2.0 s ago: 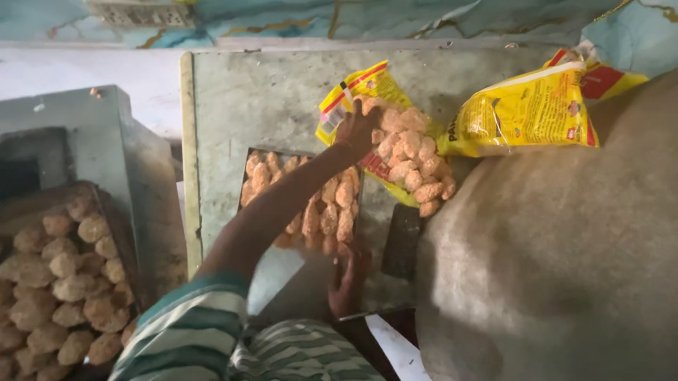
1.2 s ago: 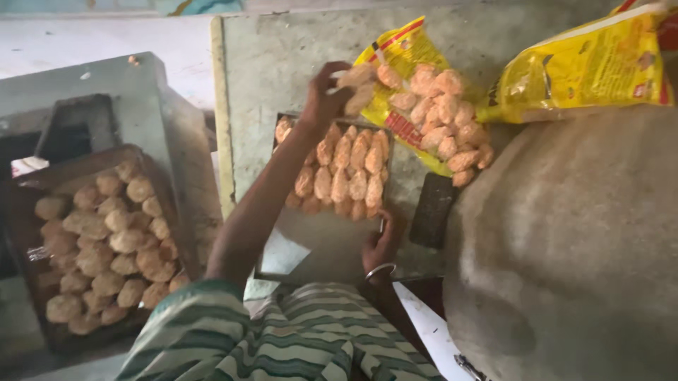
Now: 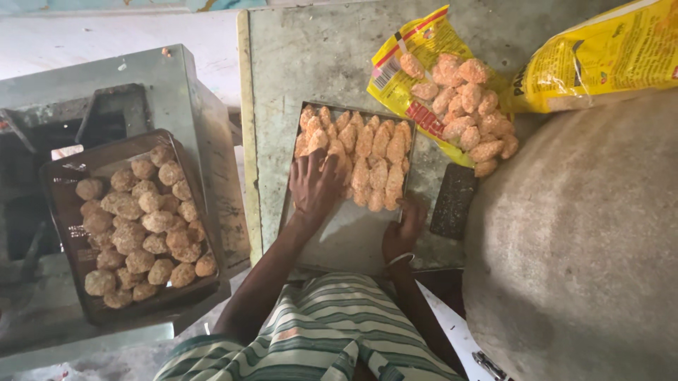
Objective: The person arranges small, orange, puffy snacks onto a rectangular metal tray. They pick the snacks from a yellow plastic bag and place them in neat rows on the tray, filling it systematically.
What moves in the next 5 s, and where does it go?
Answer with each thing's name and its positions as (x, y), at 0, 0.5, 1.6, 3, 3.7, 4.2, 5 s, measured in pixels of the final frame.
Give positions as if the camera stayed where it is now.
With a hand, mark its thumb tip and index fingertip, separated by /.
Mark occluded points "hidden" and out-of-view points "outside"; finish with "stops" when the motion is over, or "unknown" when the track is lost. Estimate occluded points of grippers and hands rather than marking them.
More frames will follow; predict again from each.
flat orange crumbed snack: hidden hidden (412, 91) (350, 155) stops
oval orange crumbed snack: (411, 65) (411, 65) (411, 65) (411, 65) (373, 151) (370, 164) (371, 163)
left hand: (341, 167)/(335, 156) (340, 171)/(340, 157) (290, 215)/(281, 187) (293, 213)/(280, 185) stops
right hand: (398, 225)/(398, 202) (399, 224)/(399, 201) (408, 99)/(418, 78) (393, 108)/(400, 105) (376, 175)/(364, 153) (366, 178)/(372, 146) (418, 126)/(398, 119)

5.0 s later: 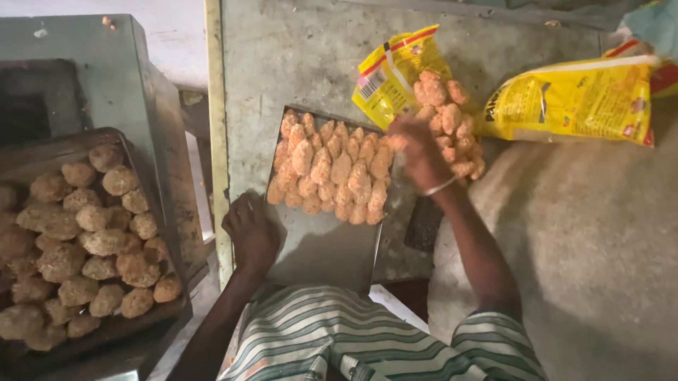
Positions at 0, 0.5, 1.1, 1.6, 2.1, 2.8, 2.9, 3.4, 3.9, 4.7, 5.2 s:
oval orange crumbed snack: (394, 142) (375, 177) (375, 178) (375, 178) hidden hidden hidden hidden hidden hidden hidden
oval orange crumbed snack: hidden hidden hidden (439, 117) (368, 178) stops
oval orange crumbed snack: hidden hidden hidden hidden hidden hidden hidden (429, 90) (397, 132) (371, 165) (359, 171)
left hand: (269, 224)/(256, 193) (264, 227)/(252, 198) (269, 228)/(251, 197) (272, 226)/(255, 194) (267, 227)/(257, 198) (264, 224)/(254, 196) (266, 225)/(255, 198) (267, 225)/(250, 195) (281, 222)/(271, 193) (327, 183)/(338, 148) (339, 180)/(355, 152)
right hand: (408, 145)/(392, 137) (374, 193)/(373, 168) (420, 123)/(440, 99) (438, 123)/(445, 91) (363, 176)/(376, 157) (355, 196)/(368, 149) (356, 198)/(371, 148) (432, 101)/(440, 73) (391, 142)/(400, 114) (364, 178)/(369, 160) (358, 182)/(368, 158)

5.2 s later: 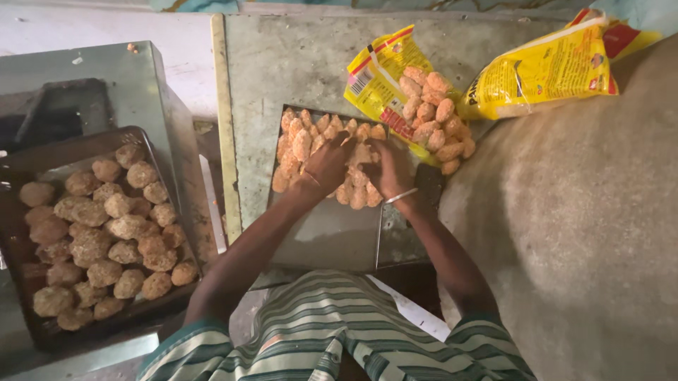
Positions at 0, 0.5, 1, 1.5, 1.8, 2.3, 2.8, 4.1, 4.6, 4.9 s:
oval orange crumbed snack: (360, 155) (360, 159) (363, 155) (341, 156) stops
oval orange crumbed snack: hidden hidden hidden hidden (438, 100) (328, 158) hidden (322, 155) stops
oval orange crumbed snack: hidden hidden hidden hidden hidden hidden hidden (389, 153) (306, 142) (311, 146)
left hand: (344, 167)/(356, 139) (342, 171)/(354, 141) (353, 175)/(357, 141) (327, 175)/(327, 143) (290, 206)/(280, 181) (333, 174)/(328, 138) (327, 164)/(327, 144) (317, 183)/(321, 159) (306, 156)/(305, 124) (306, 162)/(309, 135)
right hand: (361, 166)/(367, 143) (359, 176)/(366, 148) (359, 169)/(372, 142) (445, 117)/(437, 105) (436, 107)/(437, 95) (334, 149)/(336, 137) (344, 166)/(342, 141) (386, 158)/(398, 141) (320, 162)/(325, 136) (320, 159)/(322, 137)

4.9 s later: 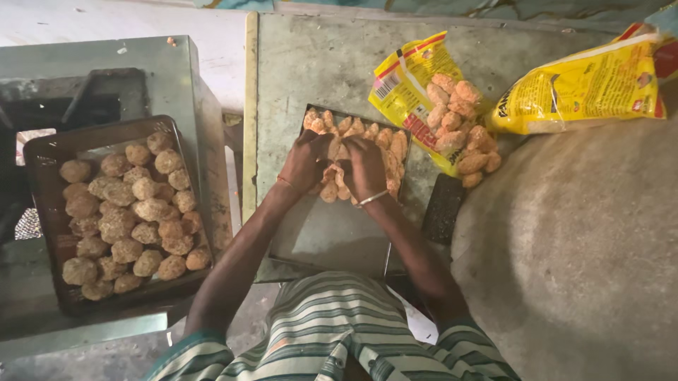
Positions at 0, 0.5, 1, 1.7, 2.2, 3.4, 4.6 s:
oval orange crumbed snack: hidden hidden hidden (345, 240) (374, 233) stops
oval orange crumbed snack: hidden hidden hidden hidden hidden (431, 166) (357, 231)
left hand: (327, 164)/(332, 136) (332, 165)/(336, 127) (297, 204)/(293, 177) (346, 255)/(350, 224) (372, 245)/(376, 216) (350, 235)/(352, 218) (354, 243)/(355, 219)
right hand: (341, 162)/(345, 140) (352, 161)/(361, 135) (471, 145)/(480, 134) (345, 244)/(355, 220) (382, 245)/(389, 229) (425, 169)/(434, 158) (372, 246)/(375, 227)

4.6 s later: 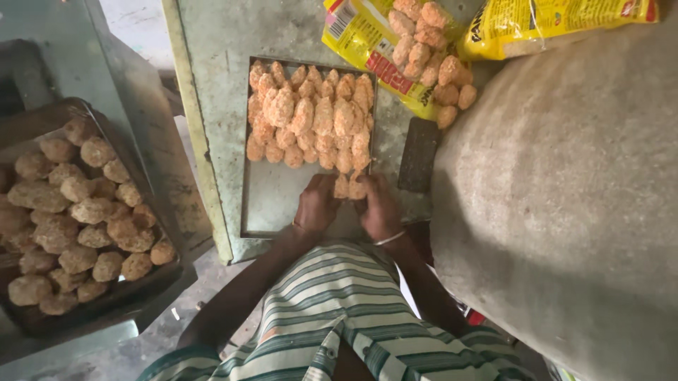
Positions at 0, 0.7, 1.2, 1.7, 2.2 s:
oval orange crumbed snack: (446, 116) (422, 124) (315, 185) (323, 181) (331, 186)
left hand: (340, 199)/(337, 174) (311, 205)/(307, 184) (322, 193)/(310, 178) (324, 188)/(315, 177) (316, 196)/(311, 173)
right hand: (360, 200)/(360, 179) (420, 119)/(434, 115) (342, 198)/(339, 181) (336, 201)/(337, 182) (443, 94)/(456, 85)

